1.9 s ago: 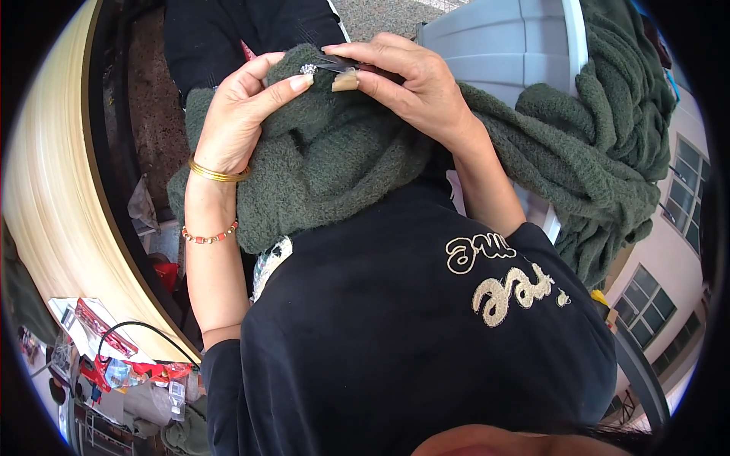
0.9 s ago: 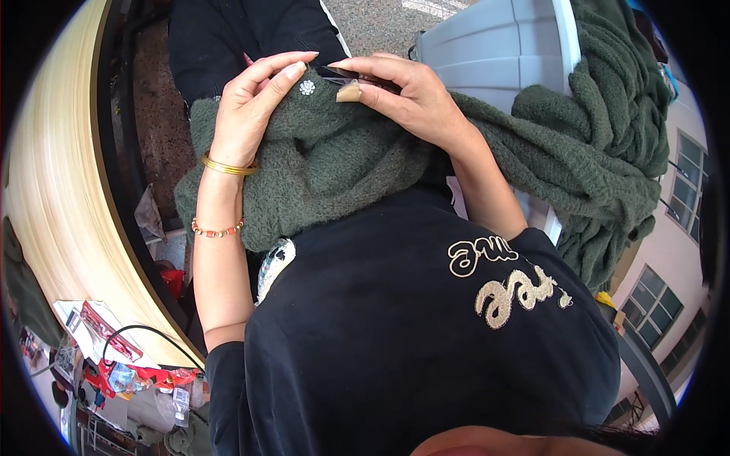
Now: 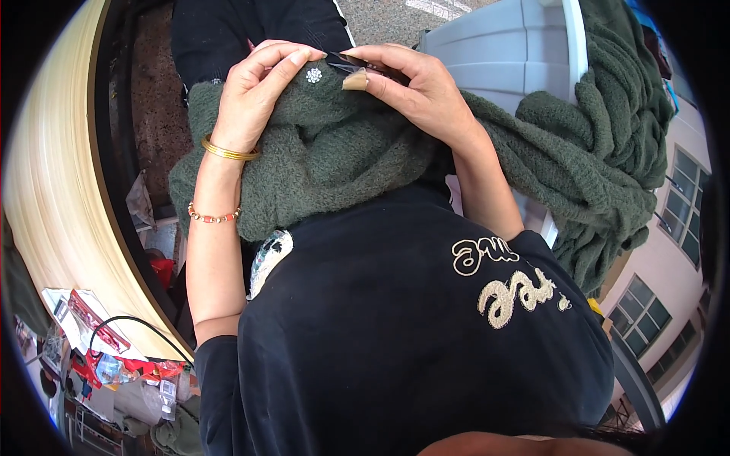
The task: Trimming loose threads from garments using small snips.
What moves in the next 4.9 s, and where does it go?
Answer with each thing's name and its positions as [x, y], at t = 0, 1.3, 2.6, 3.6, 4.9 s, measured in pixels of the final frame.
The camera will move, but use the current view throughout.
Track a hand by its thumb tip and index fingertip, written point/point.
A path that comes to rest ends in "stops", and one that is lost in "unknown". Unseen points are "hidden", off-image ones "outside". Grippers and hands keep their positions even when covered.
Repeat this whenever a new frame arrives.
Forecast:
small black thread snips: [360, 66] [363, 63] [337, 61] [353, 72] [409, 53]
left hand: [306, 59]/[317, 55] [306, 56]/[319, 44] [299, 52]/[308, 46] [190, 29]/outside [306, 94]/[304, 77]
right hand: [364, 80]/[350, 58] [369, 76]/[355, 57] [342, 68]/[325, 53] [335, 83]/[323, 67] [390, 73]/[378, 62]

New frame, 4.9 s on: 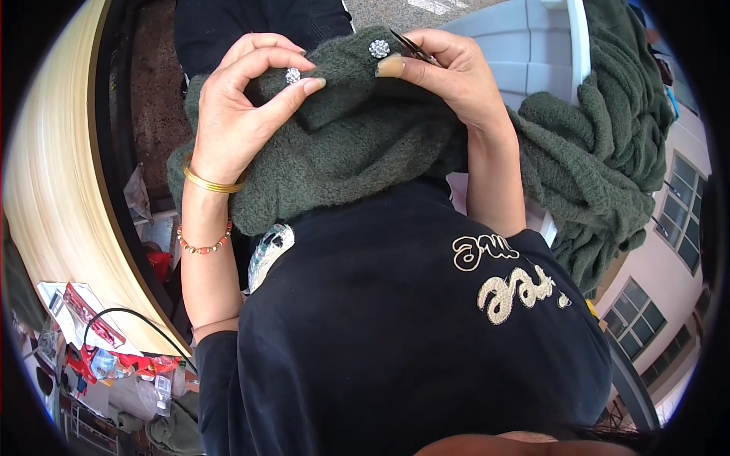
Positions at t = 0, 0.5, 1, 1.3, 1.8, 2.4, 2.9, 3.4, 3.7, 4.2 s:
small black thread snips: [415, 49] [407, 52] [381, 52] [335, 67] [334, 81] [331, 85] [336, 76] [350, 84] [385, 57] [397, 51]
green knit cardigan with jeweled buttons: [331, 139] [331, 138] [333, 140] [331, 146] [330, 150] [332, 152] [330, 149] [319, 148] [322, 137] [320, 137]
left hand: [311, 87]/[310, 69] [296, 84]/[297, 74] [275, 60]/[288, 54] [278, 59]/[294, 52] [292, 62]/[308, 56] [292, 64]/[309, 58] [273, 54]/[296, 50] [240, 36]/[277, 37] [236, 60]/[265, 71] [220, 78]/[247, 54]
right hand: [395, 68]/[384, 57] [389, 71]/[381, 66] [368, 59]/[357, 39] [340, 77]/[318, 58] [345, 89]/[320, 75] [344, 98]/[319, 80] [344, 90]/[320, 64] [339, 96]/[324, 82] [366, 71]/[356, 57] [375, 64]/[363, 50]

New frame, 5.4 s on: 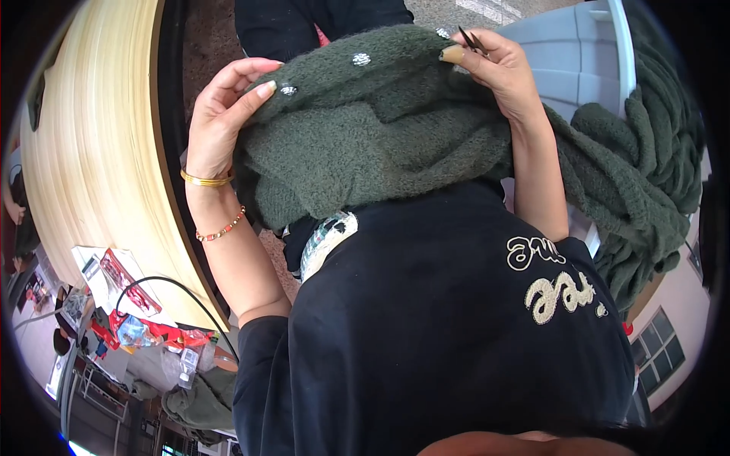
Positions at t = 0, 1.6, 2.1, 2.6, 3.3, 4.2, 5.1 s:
small black thread snips: [473, 43] [427, 154] [431, 121] [442, 69] hidden [217, 104] [477, 31]
green knit cardigan with jeweled buttons: [376, 131] [76, 62] hidden hidden hidden hidden hidden
green knit cardigan with jeweled buttons: hidden hidden hidden hidden [665, 160] [394, 3] [368, 53]
right hand: [460, 52]/[451, 38] [425, 164]/[396, 152] [421, 137]/[401, 120] [439, 82]/[422, 75] [685, 156]/[685, 172] [286, 234]/[218, 162] [475, 38]/[456, 20]

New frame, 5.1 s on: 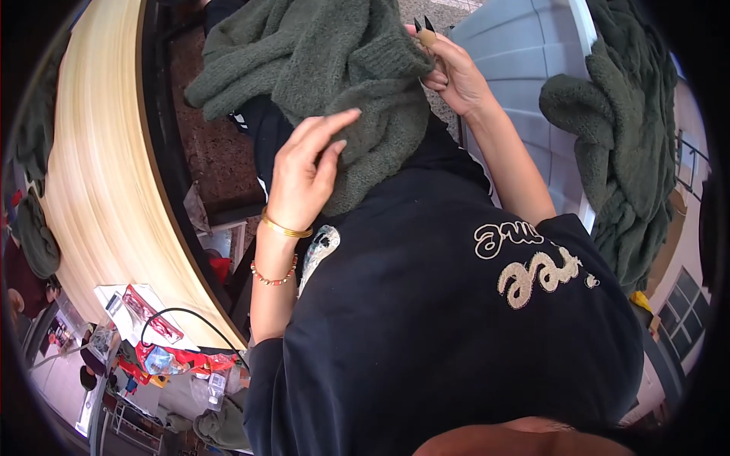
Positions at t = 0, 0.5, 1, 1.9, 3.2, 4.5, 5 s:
small black thread snips: [427, 34] [414, 53] [394, 70] [394, 68] [519, 26] [379, 39] [382, 37]
green knit cardigan with jeweled buttons: [331, 80] [336, 92] [330, 98] [327, 108] [331, 110] [299, 108] [302, 94]
left hand: [336, 147]/[349, 114] [332, 130]/[312, 96] [325, 132]/[313, 107] [339, 133]/[323, 116] [186, 205]/[204, 155] [242, 139]/[237, 121] [293, 133]/[281, 114]
right hand: [426, 42]/[406, 29] [409, 72]/[388, 39] [379, 85]/[363, 80] [377, 91]/[363, 70] [505, 69]/[488, 59] [375, 61]/[364, 53] [365, 54]/[356, 47]

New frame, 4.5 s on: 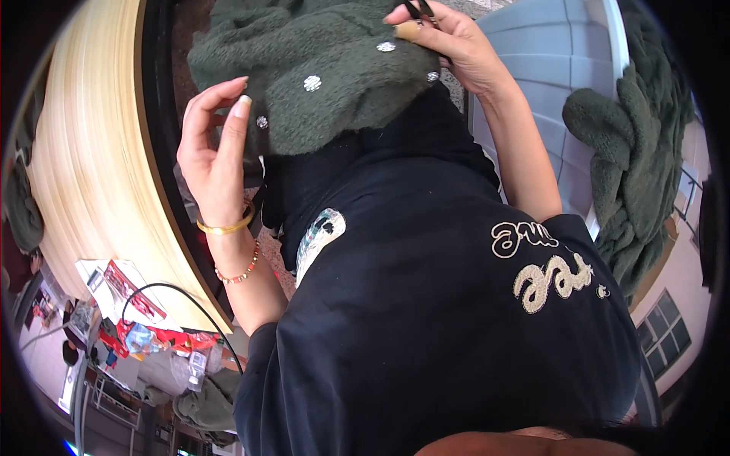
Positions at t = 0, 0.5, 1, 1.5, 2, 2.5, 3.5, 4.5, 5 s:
small black thread snips: [420, 14] [422, 13] [417, 15] [406, 35] [419, 23] [445, 11] hidden [606, 22] [535, 28]
green knit cardigan with jeweled buttons: [319, 74] [326, 58] [354, 49] [341, 54] [336, 55] [336, 57] outside outside hidden
left hand: [248, 102]/[244, 82] [306, 102]/[296, 78] [347, 51]/[353, 31] [263, 46]/[273, 32] [259, 59]/[271, 45] [257, 59]/[289, 55] [355, 105]/[321, 84] unknown
right hand: [411, 36]/[399, 26] [401, 27]/[391, 19] [400, 33]/[373, 8] [399, 58]/[368, 41] [410, 50]/[378, 23] [433, 27]/[411, 1] outside [600, 47]/outside [529, 54]/outside

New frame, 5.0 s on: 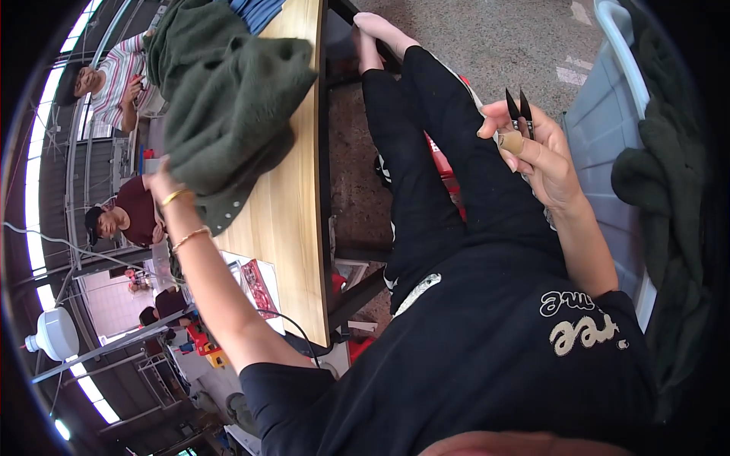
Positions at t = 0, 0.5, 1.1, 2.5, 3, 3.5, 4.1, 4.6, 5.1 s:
small black thread snips: [520, 117] [506, 108] [660, 187] [661, 161] [664, 179] [667, 182] [666, 175] [662, 163] [670, 178]
green knit cardigan with jeweled buttons: [228, 114] [232, 134] hidden hidden hidden hidden hidden hidden hidden
left hand: [170, 151]/[171, 155] [309, 96]/[277, 80] [432, 112]/[426, 89] [537, 139]/[529, 126] [524, 135]/[516, 124] [515, 125]/[510, 118] [517, 124]/[510, 115] [631, 279]/[632, 278] outside
right hand: [514, 139]/[488, 108] [503, 142]/[488, 132] [649, 188]/[666, 178] [629, 174]/[656, 150] [641, 178]/[661, 161] [646, 178]/[658, 163] [646, 170]/[657, 155] [644, 167]/[654, 149] [649, 172]/[658, 153]

